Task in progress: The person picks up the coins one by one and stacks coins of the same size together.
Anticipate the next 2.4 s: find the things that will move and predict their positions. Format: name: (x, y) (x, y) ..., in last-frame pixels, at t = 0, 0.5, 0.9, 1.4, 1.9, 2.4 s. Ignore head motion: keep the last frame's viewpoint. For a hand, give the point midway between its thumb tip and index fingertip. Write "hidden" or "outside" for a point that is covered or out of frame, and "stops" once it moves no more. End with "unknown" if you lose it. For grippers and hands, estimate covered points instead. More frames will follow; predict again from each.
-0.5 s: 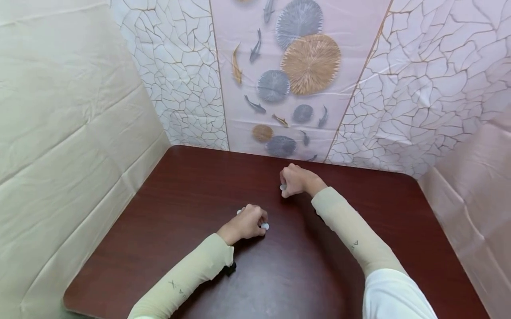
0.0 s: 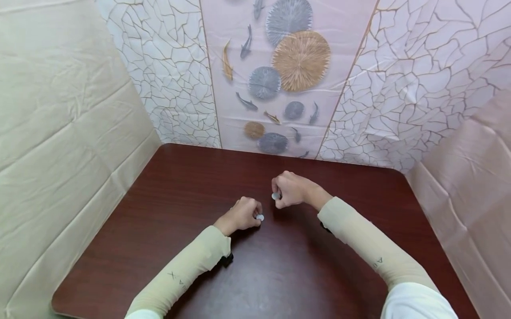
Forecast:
small silver coin: (275, 196) (267, 211) (263, 214) stops
right hand: (281, 198) (273, 212) (269, 216) stops

